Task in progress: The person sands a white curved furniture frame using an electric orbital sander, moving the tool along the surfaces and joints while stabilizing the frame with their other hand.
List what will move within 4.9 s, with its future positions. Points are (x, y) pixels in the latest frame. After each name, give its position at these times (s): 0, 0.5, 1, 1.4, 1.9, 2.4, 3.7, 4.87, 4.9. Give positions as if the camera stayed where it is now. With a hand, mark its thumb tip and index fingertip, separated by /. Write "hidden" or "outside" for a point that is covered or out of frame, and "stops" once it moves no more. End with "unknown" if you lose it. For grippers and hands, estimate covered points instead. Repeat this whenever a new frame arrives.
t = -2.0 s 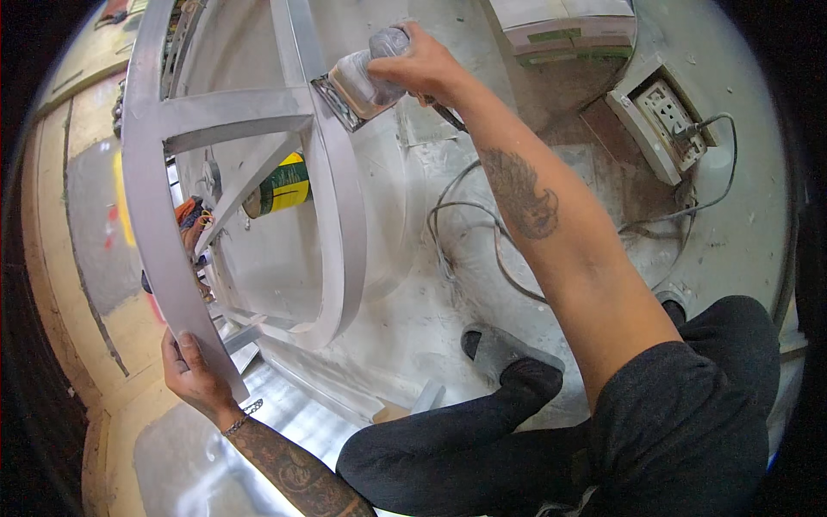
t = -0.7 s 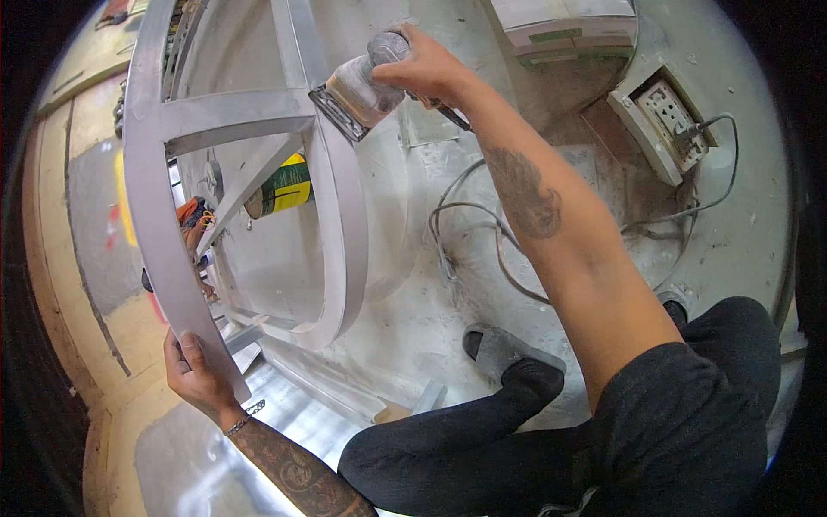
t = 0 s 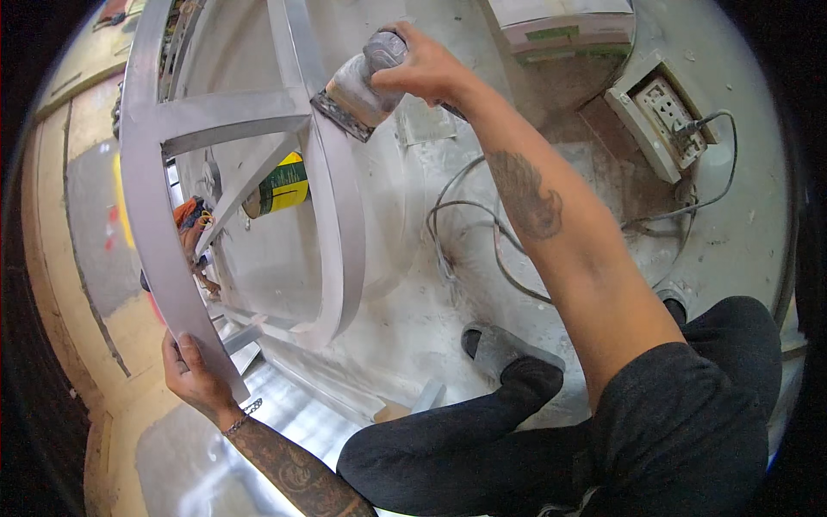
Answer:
orange and grey electric sander: (362, 88) (356, 87) (353, 72) (335, 73) (279, 75) (191, 97) (163, 100) stops
left hand: (180, 330)/(180, 321) (177, 332)/(180, 323) (184, 331)/(183, 322) (187, 329)/(186, 322) (192, 325)/(183, 316) (199, 319)/(188, 311) stops
right hand: (378, 81)/(384, 38) (371, 77)/(380, 34) (365, 63)/(390, 28) (347, 61)/(373, 27) (289, 62)/(322, 14) (195, 82)/(232, 10) (170, 90)/(185, 16) stops

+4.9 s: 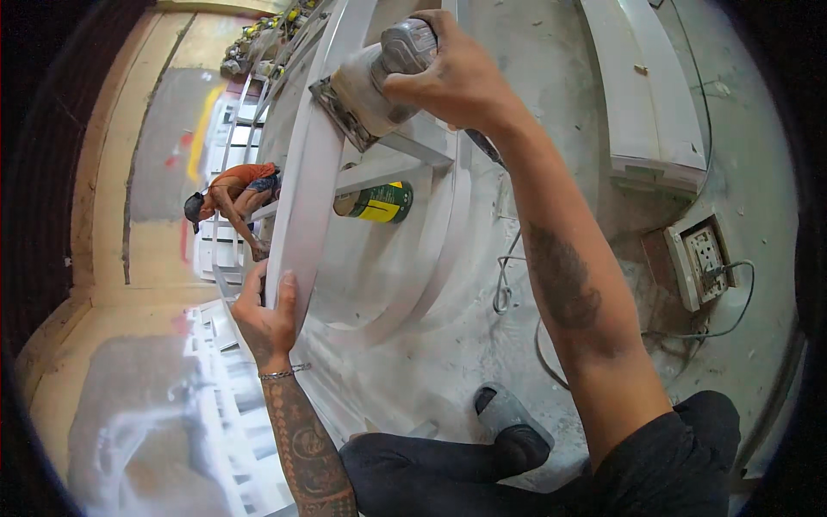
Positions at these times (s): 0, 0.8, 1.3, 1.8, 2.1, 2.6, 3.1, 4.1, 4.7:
orange and grey electric sander: (372, 84) (425, 107) (407, 100) (427, 108) (406, 106) (413, 113) (418, 119) (393, 152) (391, 148)
right hand: (393, 80)/(420, 24) (440, 97)/(472, 79) (429, 84)/(456, 63) (444, 94)/(464, 81) (431, 94)/(464, 64) (439, 115)/(465, 71) (433, 127)/(464, 74) (386, 210)/(392, 163) (383, 206)/(373, 169)

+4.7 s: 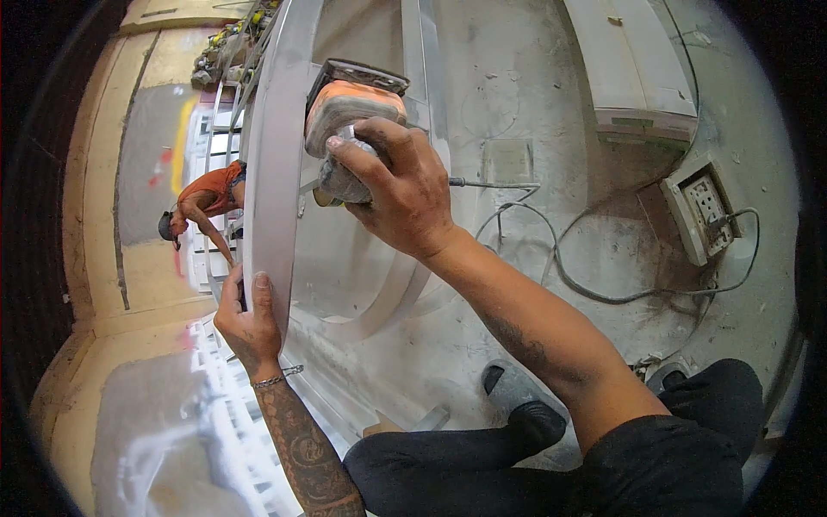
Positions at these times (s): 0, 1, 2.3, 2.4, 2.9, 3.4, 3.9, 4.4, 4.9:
orange and grey electric sander: (353, 123) (351, 130) (353, 131) (352, 134) (354, 124) (354, 127) (372, 114) (376, 90) (367, 68)
right hand: (355, 187)/(333, 146) (350, 186)/(322, 162) (351, 184)/(325, 166) (350, 187)/(326, 167) (353, 188)/(330, 151) (355, 192)/(331, 156) (396, 154)/(392, 87) (396, 100)/(394, 49) (388, 63)/(394, 11)

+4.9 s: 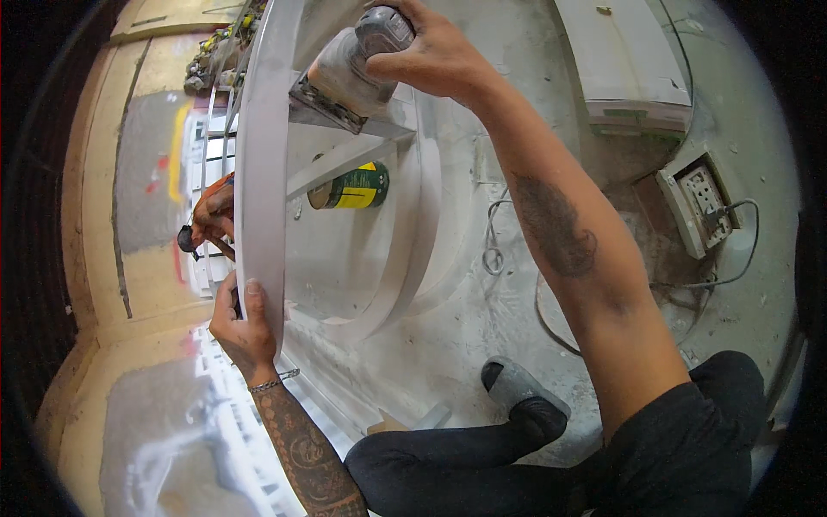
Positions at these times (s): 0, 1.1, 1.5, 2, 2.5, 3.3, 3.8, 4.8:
orange and grey electric sander: (351, 71) (377, 61) (388, 50) (379, 40) (419, 55) (376, 55) (491, 2) (380, 56)
left hand: (252, 276)/(241, 268) (259, 272)/(244, 266) (272, 272)/(250, 264) (283, 278)/(251, 268) (276, 284)/(245, 267) (263, 287)/(246, 273) (258, 272)/(239, 255) (285, 144)/(269, 169)
right hand: (371, 65)/(377, 12) (389, 13)/(390, 20) (398, 16)/(395, 12) outside/(384, 8) (418, 10)/(428, 26) (391, 23)/(396, 30) outside (383, 62)/(348, 47)

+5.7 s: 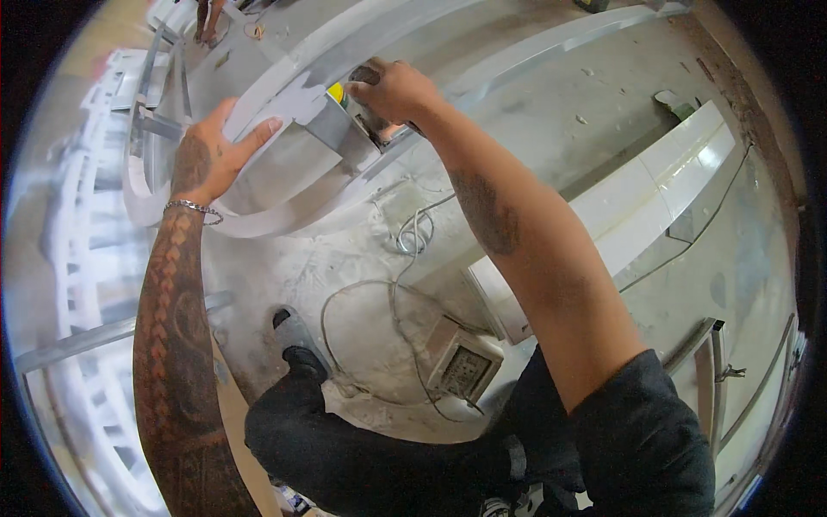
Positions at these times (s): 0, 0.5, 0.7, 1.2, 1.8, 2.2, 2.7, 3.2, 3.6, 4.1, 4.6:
orange and grey electric sander: (373, 103) (375, 107) (373, 110) (374, 111) (399, 95) (376, 114) (388, 120) (402, 131) (370, 109) (361, 105) (370, 117)
left hand: (274, 120)/(249, 108) (278, 120)/(249, 104) (267, 124)/(242, 107) (270, 120)/(247, 107) (270, 122)/(250, 110) (267, 122)/(246, 107) (271, 124)/(246, 109) (272, 121)/(249, 106) (259, 126)/(240, 111) (252, 126)/(236, 106) (251, 127)/(233, 109)
right hand: (347, 87)/(359, 62) (350, 89)/(360, 64) (346, 92)/(358, 64) (347, 98)/(360, 70) (370, 78)/(382, 50) (353, 99)/(360, 70) (374, 115)/(383, 79) (391, 132)/(404, 94) (344, 95)/(358, 73) (332, 90)/(339, 75) (342, 102)/(353, 75)

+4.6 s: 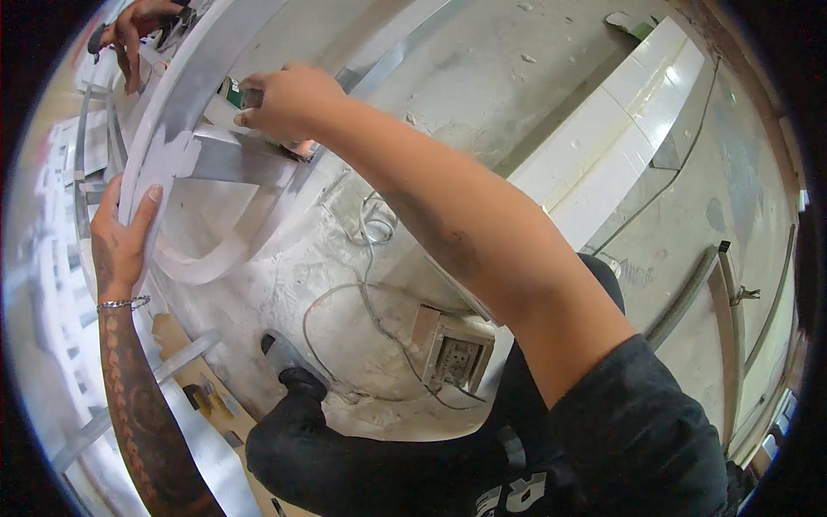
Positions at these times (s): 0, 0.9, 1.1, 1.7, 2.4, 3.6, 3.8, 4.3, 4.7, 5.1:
orange and grey electric sander: (278, 123) (332, 62) (415, 17) (340, 64) (281, 117) (323, 94) (311, 114) (307, 120) (312, 123) (323, 109)
left hand: (154, 186)/(138, 170) (152, 193)/(135, 177) (169, 169)/(153, 151) (154, 184)/(139, 167) (162, 179)/(145, 167) (152, 188)/(139, 173) (154, 186)/(139, 175) (169, 180)/(151, 171) (171, 180)/(146, 173) (177, 172)/(152, 165)
right hand: (240, 120)/(249, 84) (284, 60)/(293, 30) outside (335, 58)/(328, 30) (251, 108)/(253, 75) (349, 68)/(349, 74) (336, 85)/(337, 95) (330, 86)/(331, 87) (331, 89)/(321, 76) (336, 80)/(329, 80)

